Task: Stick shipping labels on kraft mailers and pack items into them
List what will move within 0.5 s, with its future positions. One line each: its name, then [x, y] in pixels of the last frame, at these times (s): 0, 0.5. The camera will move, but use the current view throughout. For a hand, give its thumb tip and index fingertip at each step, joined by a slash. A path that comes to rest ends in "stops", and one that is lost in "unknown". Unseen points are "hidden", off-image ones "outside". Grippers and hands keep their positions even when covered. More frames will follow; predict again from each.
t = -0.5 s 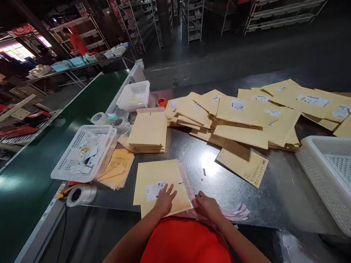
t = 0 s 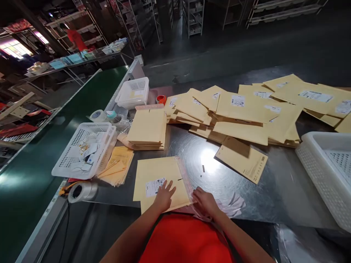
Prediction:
bunch of pink adhesive liner strips: [224, 208] [298, 208]
right hand: [192, 194]/[194, 196] [240, 189]/[244, 195]

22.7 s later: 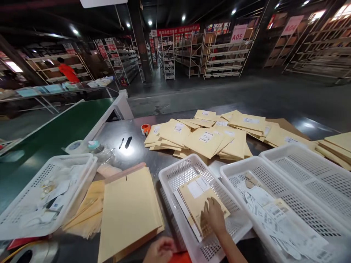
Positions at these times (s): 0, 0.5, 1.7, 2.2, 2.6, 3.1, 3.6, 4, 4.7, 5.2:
white shipping label: [198, 187] [187, 194] outside outside outside hidden hidden hidden hidden hidden
left hand: [173, 250]/[172, 243] [132, 231]/[134, 229] outside outside outside outside outside outside outside outside
right hand: [205, 203]/[204, 198] [191, 205]/[188, 204] unknown

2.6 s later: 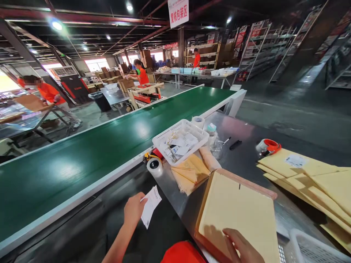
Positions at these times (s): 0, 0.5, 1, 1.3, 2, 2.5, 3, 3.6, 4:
white shipping label: [150, 206] [169, 234] [184, 236] [160, 225] [157, 225] [265, 246] hidden hidden hidden
left hand: [143, 199]/[146, 202] [164, 215]/[160, 228] [173, 222]/[168, 229] [160, 203]/[155, 215] [161, 208]/[158, 222] [222, 257]/[226, 259] outside outside outside

